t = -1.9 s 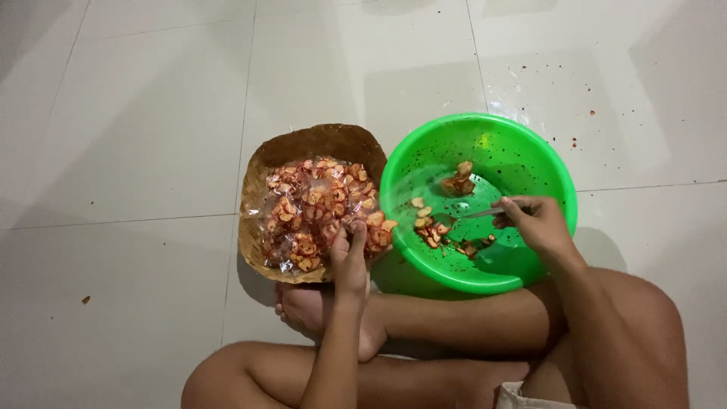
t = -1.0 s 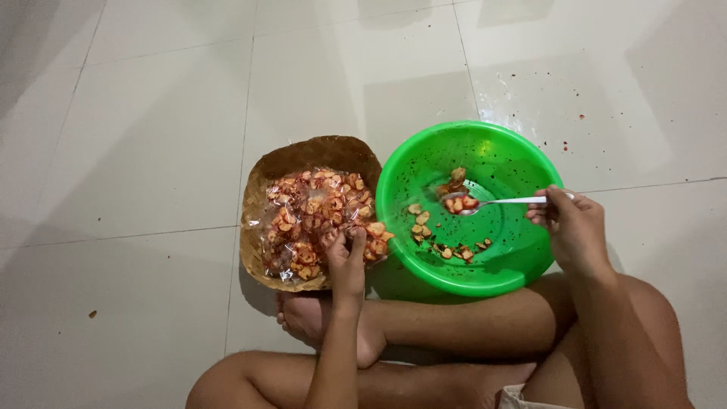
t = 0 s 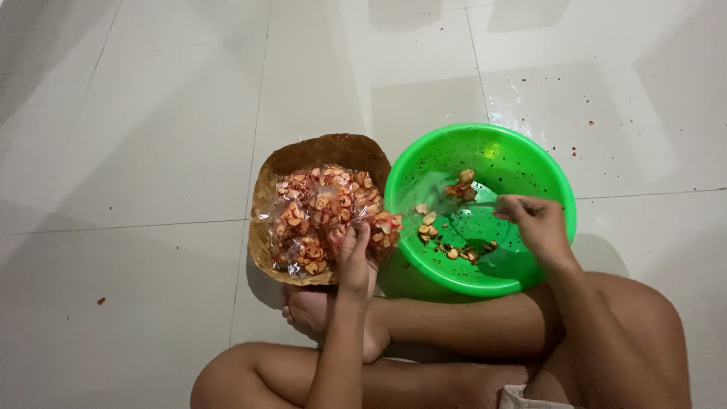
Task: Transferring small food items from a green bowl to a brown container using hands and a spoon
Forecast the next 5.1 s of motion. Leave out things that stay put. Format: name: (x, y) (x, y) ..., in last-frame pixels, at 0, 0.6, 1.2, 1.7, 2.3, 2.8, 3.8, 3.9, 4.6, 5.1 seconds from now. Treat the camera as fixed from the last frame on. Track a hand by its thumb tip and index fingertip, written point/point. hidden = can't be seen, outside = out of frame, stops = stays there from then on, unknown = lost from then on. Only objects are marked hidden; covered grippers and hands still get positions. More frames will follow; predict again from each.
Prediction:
metal spoon: (479, 204) (482, 241) (503, 206) (471, 222) (483, 231) (439, 242) (477, 205) stops
small clear bag full of red chips: (383, 229) (375, 226) (383, 232) (380, 233) (365, 217) (386, 222) (430, 230) (430, 228) (438, 227) (432, 233)
left hand: (363, 224)/(366, 214) (355, 222)/(348, 216) (368, 225)/(374, 220) (365, 224)/(379, 220) (357, 224)/(355, 216) (392, 236)/(371, 211) (427, 253)/(424, 256) (421, 251)/(421, 260) (421, 252)/(431, 254) (413, 247)/(409, 268)
right hand: (506, 198)/(501, 198) (513, 221)/(507, 229) (555, 199)/(543, 206) (542, 216)/(521, 226) (501, 227)/(498, 232) (443, 299)/(434, 269) (455, 249)/(455, 254) (450, 251)/(453, 256) (470, 238)/(458, 246) (463, 239)/(456, 245)

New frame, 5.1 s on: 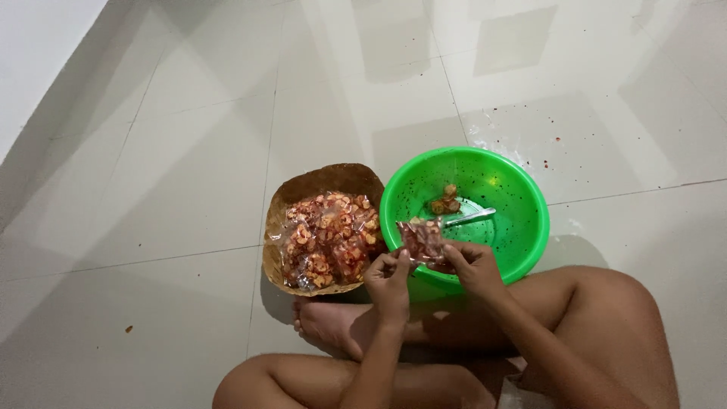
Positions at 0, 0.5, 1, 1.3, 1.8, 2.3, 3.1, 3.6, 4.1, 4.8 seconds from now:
metal spoon: (465, 218) (465, 218) (465, 218) (465, 218) (465, 218) (465, 218) (465, 218) (460, 222) (448, 226) (453, 233)
small clear bag full of red chips: (424, 243) (426, 237) (459, 251) (447, 247) (447, 241) (449, 240) (315, 271) stops
small clear bag partly filled with chips: (444, 201) (444, 201) (444, 201) (444, 201) (444, 201) (444, 201) (444, 201) (448, 200) (435, 186) (369, 289)
left hand: (404, 251)/(401, 269) (427, 240)/(411, 228) (474, 233)/(459, 243) (466, 227)/(452, 242) (435, 218)/(439, 228) (427, 218)/(435, 244) (323, 270)/(324, 271) (440, 192)/(427, 189) (432, 185)/(424, 187) (378, 285)/(368, 278)
right hand: (447, 241)/(442, 248) (449, 232)/(417, 226) (489, 222)/(433, 232) (470, 225)/(423, 247) (469, 222)/(461, 239) (480, 218)/(469, 236) (535, 192)/(511, 199) (470, 229)/(458, 220) (466, 228)/(463, 227) (479, 231)/(469, 229)

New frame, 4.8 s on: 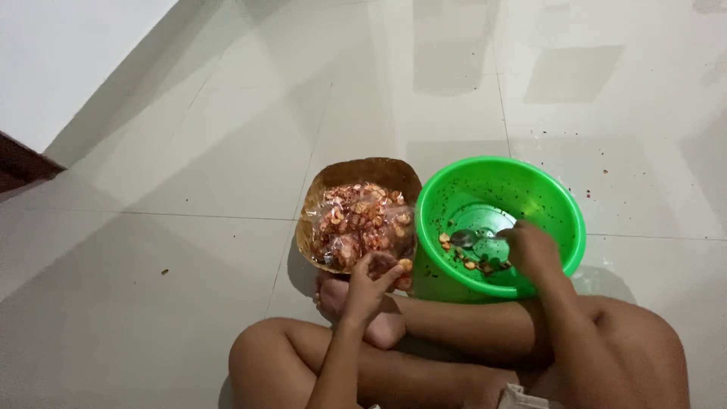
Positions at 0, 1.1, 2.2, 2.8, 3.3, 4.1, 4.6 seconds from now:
metal spoon: (484, 237) (501, 239) (476, 265) (521, 242) (499, 217) (492, 235) (536, 259)
small clear bag partly filled with chips: (395, 270) (420, 252) (400, 239) (403, 240) (414, 243) stops
left hand: (405, 268)/(396, 260) (422, 245)/(402, 224) (400, 233)/(380, 220) (398, 230)/(391, 220) (406, 235)/(403, 221) (396, 232)/(379, 220) (398, 230)/(378, 217)
right hand: (511, 240)/(500, 236) (530, 257)/(515, 244) (498, 277)/(487, 266) (562, 257)/(544, 249) (538, 230)/(516, 220) (515, 246)/(501, 239) (558, 269)/(551, 263)

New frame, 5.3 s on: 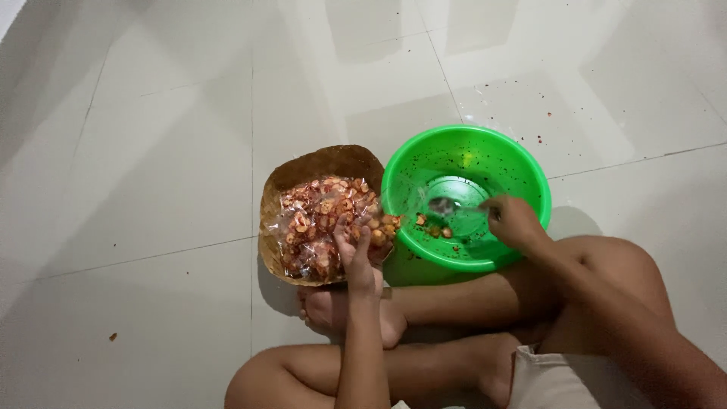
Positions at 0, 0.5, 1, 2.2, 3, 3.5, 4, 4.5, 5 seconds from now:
metal spoon: (463, 207) (474, 197) (461, 212) (459, 239) (474, 191) (453, 184) (458, 227) (456, 233) (447, 208)
left hand: (365, 225)/(344, 215) (373, 223)/(350, 214) (371, 224)/(348, 214) (373, 222)/(350, 212) (362, 230)/(355, 219) (353, 228)/(348, 223) (350, 226)/(347, 223) (357, 225)/(343, 220) (370, 229)/(363, 218)
right hand: (489, 218)/(479, 211) (503, 199)/(492, 201) (488, 212)/(477, 212) (488, 244)/(476, 239) (520, 198)/(497, 195) (503, 194)/(480, 188) (485, 228)/(472, 225) (493, 239)/(479, 232) (491, 213)/(472, 211)

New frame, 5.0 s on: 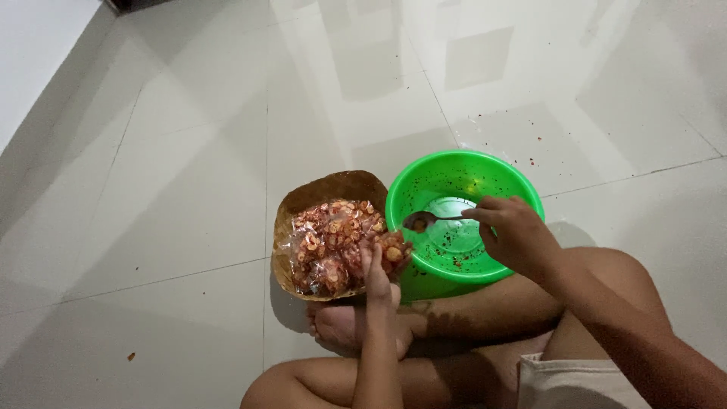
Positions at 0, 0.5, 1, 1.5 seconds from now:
metal spoon: (445, 218) (482, 252) (469, 223) (469, 223)
small clear bag partly filled with chips: (393, 249) (391, 250) (427, 260) (443, 291)
left hand: (376, 242)/(370, 233) (373, 250)/(375, 235) (409, 268)/(401, 248) (412, 276)/(420, 277)
right hand: (485, 221)/(467, 220) (503, 258)/(492, 238) (443, 247)/(438, 240) (454, 257)/(449, 257)

